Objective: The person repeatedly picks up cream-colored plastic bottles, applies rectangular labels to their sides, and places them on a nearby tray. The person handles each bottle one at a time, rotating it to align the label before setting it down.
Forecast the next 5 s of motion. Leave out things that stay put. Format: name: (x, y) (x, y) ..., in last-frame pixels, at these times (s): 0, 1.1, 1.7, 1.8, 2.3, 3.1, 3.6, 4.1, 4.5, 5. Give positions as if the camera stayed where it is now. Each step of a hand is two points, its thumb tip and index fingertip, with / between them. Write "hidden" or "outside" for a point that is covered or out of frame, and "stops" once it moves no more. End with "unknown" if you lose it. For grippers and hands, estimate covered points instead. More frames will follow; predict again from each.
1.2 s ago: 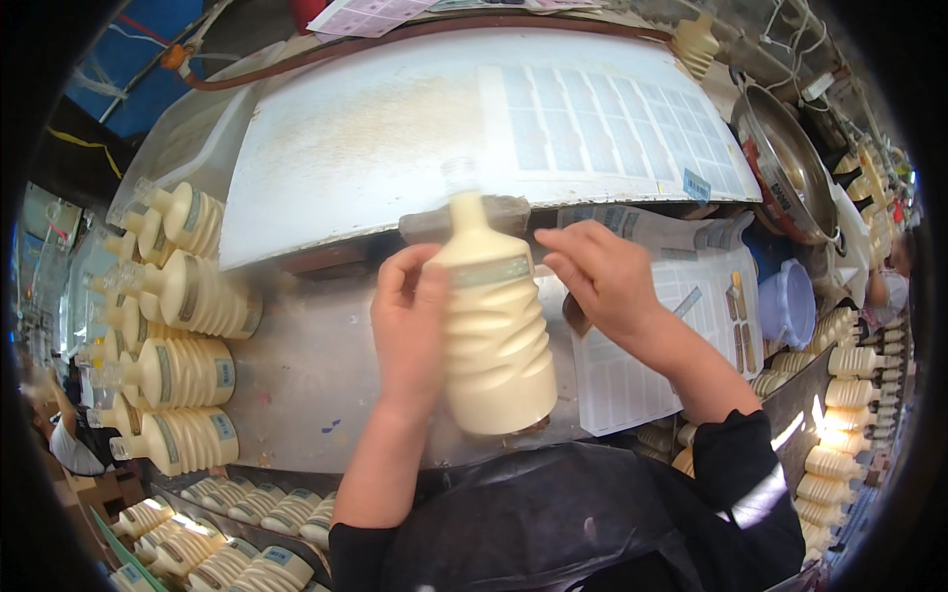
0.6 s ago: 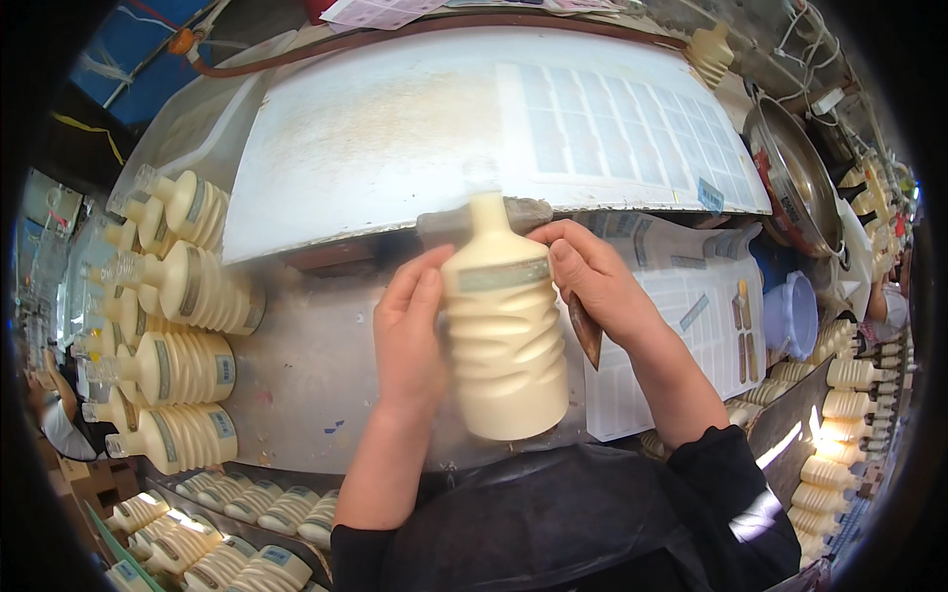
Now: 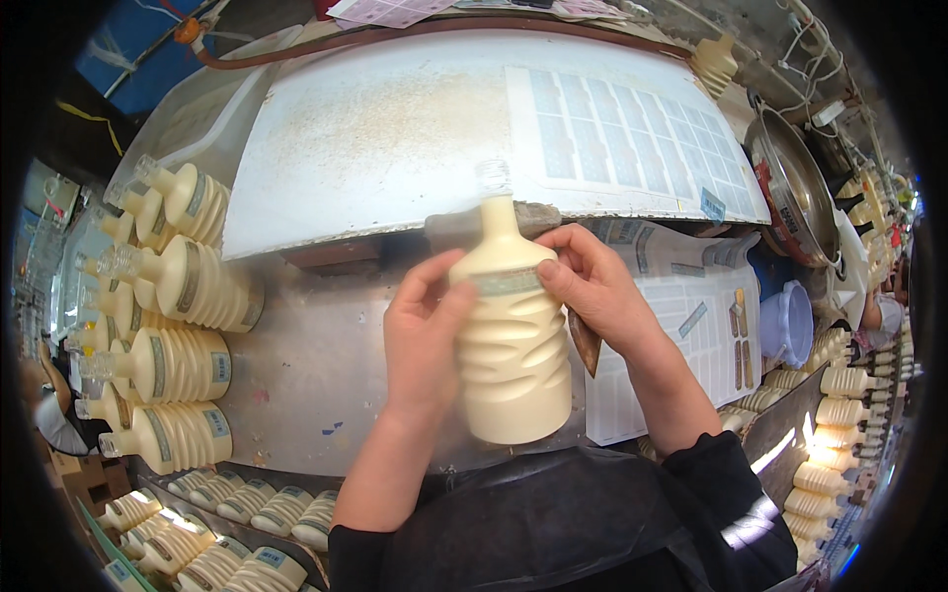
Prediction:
flat brown scraper: (584, 339) (585, 342) (588, 340) (600, 343) (597, 369) (574, 398) (580, 382) (575, 350) (576, 351) (592, 345)
left hand: (468, 284)/(458, 254) (441, 282)/(439, 254) (441, 289)/(432, 254) (452, 302)/(433, 261) (520, 333)/(468, 272) (485, 335)/(458, 270) (479, 328)/(432, 265) (441, 275)/(442, 256) (445, 277)/(445, 257) (426, 275)/(445, 254)
right hand: (536, 265)/(536, 255) (545, 256)/(521, 250) (555, 261)/(534, 250) (567, 270)/(546, 256) (559, 304)/(537, 281) (544, 319)/(534, 281) (543, 312)/(537, 265) (530, 270)/(526, 251) (530, 271)/(529, 253) (551, 257)/(530, 247)

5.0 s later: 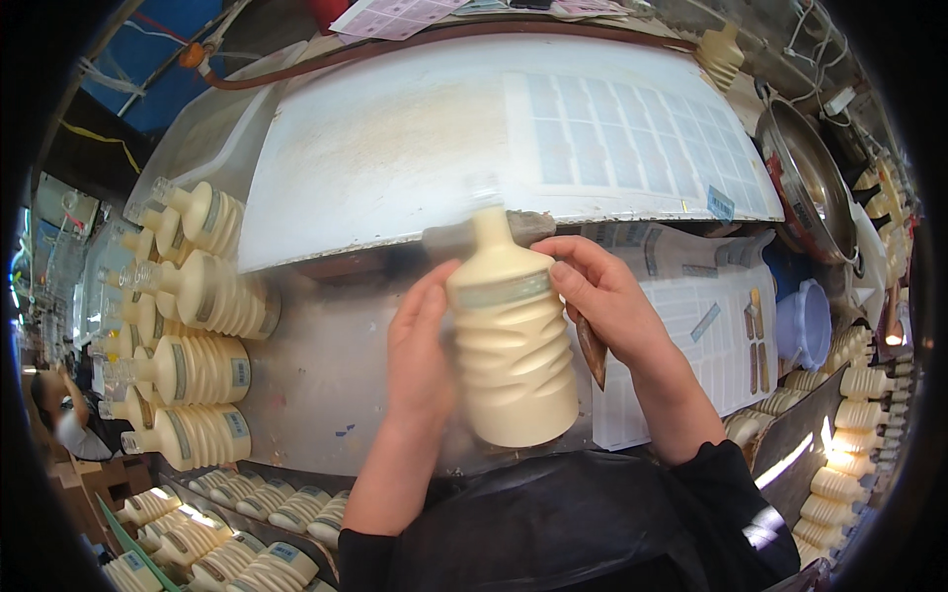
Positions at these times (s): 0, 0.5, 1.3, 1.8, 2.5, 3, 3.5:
cream ribbed bottle with label: (510, 337) (514, 337) (510, 334) (511, 336) (530, 356) (526, 335) (515, 337)
flat brown scraper: (592, 352) (586, 353) (591, 263) (557, 238) (465, 230) (536, 227) (601, 333)
left hand: (428, 285)/(448, 264) (455, 289)/(455, 265) (442, 284)/(450, 262) (452, 290)/(452, 264) (528, 324)/(470, 265) (528, 323)/(463, 267) (504, 337)/(448, 276)
right hand: (549, 265)/(530, 255) (541, 271)/(527, 257) (595, 227)/(568, 216) (566, 227)/(570, 192) (485, 258)/(479, 210) (556, 230)/(550, 181) (588, 286)/(566, 279)

